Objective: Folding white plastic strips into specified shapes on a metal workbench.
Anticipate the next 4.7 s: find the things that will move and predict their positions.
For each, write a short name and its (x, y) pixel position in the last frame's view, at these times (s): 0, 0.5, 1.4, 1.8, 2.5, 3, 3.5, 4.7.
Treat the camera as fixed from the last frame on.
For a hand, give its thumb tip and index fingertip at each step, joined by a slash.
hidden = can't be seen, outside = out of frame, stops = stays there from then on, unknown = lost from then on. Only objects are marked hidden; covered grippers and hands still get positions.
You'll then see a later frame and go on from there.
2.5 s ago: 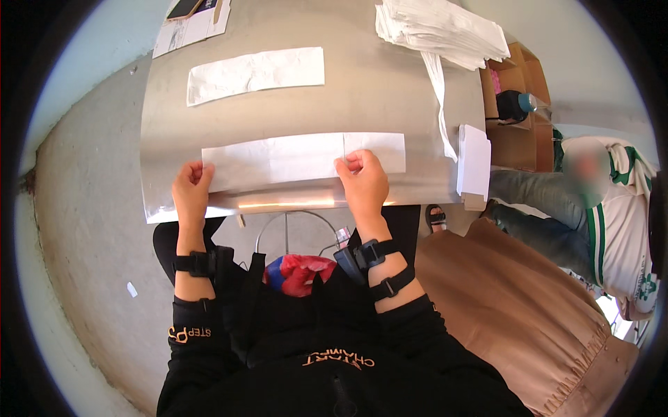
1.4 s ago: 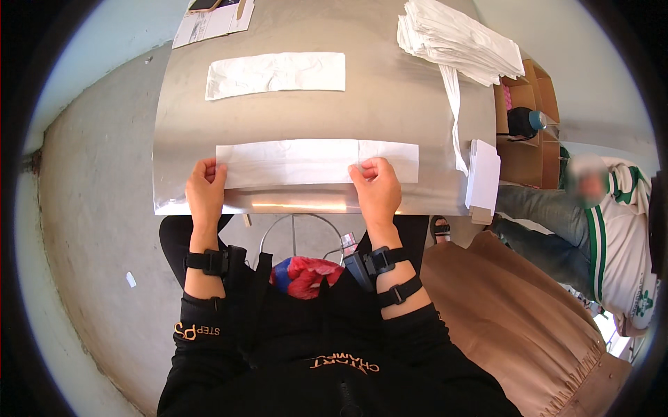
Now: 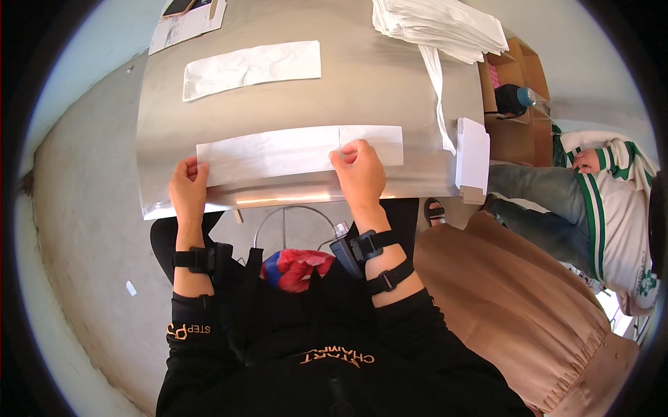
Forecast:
left hand: (204, 163)/(199, 160) (204, 163)/(198, 160) (204, 162)/(199, 159) (207, 165)/(200, 161) (219, 166)/(218, 165) (195, 180)/(182, 168) (298, 205)/(275, 160) (301, 203)/(271, 155)
right hand: (334, 155)/(348, 154) (340, 155)/(349, 151) (350, 159)/(362, 137) (286, 163)/(282, 142) (286, 163)/(280, 144) (285, 163)/(280, 145) (328, 165)/(331, 146) (340, 164)/(351, 140)

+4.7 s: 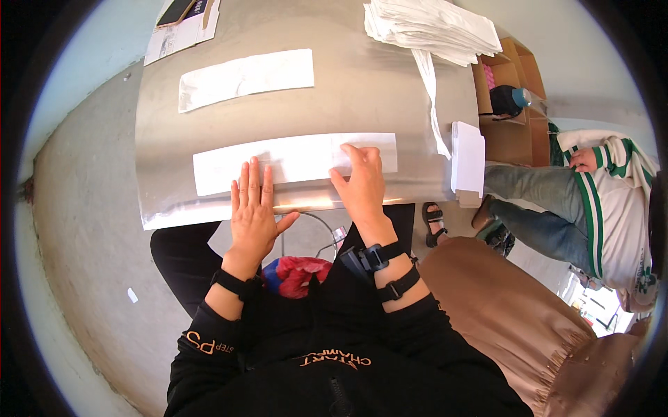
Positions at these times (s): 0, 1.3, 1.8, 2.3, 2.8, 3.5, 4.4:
left hand: (297, 212)/(267, 166) (232, 222)/(185, 189) (232, 225)/(183, 191) (235, 225)/(184, 191) (236, 227)/(185, 190) (232, 220)/(184, 189) unknown
right hand: (335, 172)/(345, 148) (375, 194)/(383, 191) stops

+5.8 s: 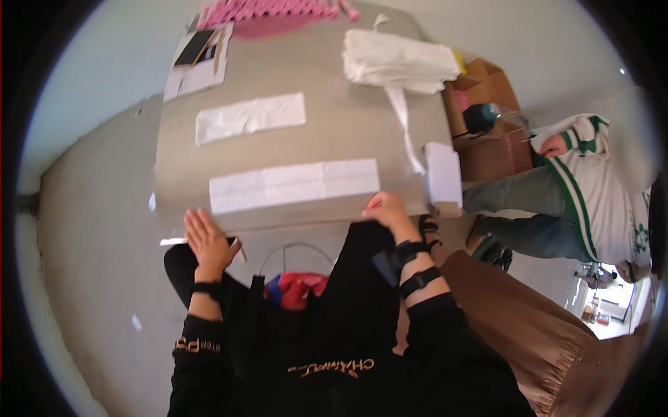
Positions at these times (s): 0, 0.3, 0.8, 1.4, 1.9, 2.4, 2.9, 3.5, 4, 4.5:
right hand: (360, 215)/(367, 208) (357, 216)/(364, 209) (361, 208)/(364, 207) outside (368, 390)/(364, 386) (352, 263)/(356, 250) (370, 277)/(378, 272) (375, 401)/(379, 402) (312, 396)/(312, 399) (269, 394)/(269, 393)

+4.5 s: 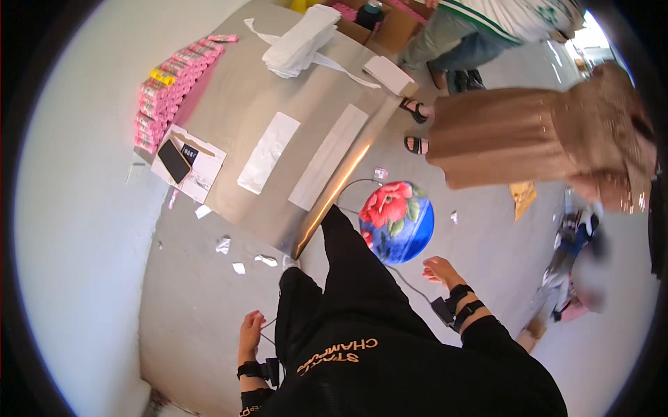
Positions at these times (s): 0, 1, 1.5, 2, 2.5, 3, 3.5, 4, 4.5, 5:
left hand: (259, 314)/(260, 311) (352, 312)/(340, 313) (463, 274)/(456, 274) (523, 259)/(518, 257) (546, 246)/(543, 244) (567, 247)/(564, 245) (570, 248)/(565, 246) (574, 237)/(570, 235) (581, 212)/(577, 211) (585, 212)/(581, 210)
right hand: (423, 263)/(423, 265) (414, 377)/(411, 377) (445, 362)/(441, 362) (487, 337)/(484, 337) (537, 309)/(534, 308) (543, 300)/(541, 300) (560, 287)/(558, 287) (572, 258)/(571, 259) (578, 239)/(576, 240) (571, 257)/(569, 257)

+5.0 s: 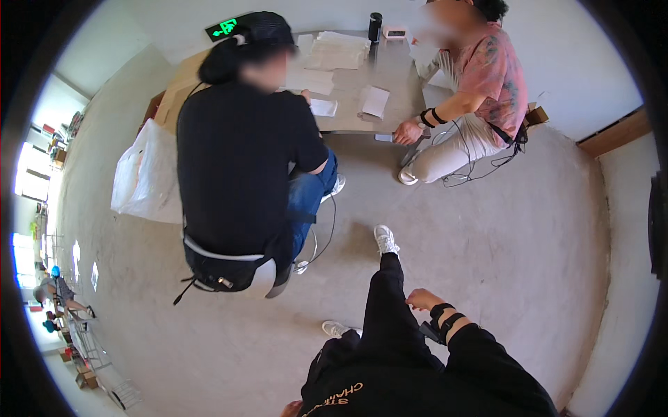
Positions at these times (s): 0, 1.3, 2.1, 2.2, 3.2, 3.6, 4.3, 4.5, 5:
left hand: (299, 408)/(300, 403) (340, 311)/(345, 317) (351, 309)/(356, 315) (351, 309)/(356, 316) (360, 314)/(362, 322) (361, 312)/(361, 320) (370, 314)/(372, 321) (370, 316)/(374, 321) (388, 321)/(392, 327)
right hand: (404, 303)/(408, 305) (430, 222)/(431, 228) (434, 220)/(434, 225) (434, 221)/(434, 225) (436, 219)/(436, 223) (438, 217)/(438, 221) (441, 212)/(441, 217) (443, 225)/(440, 222) (443, 207)/(440, 209)

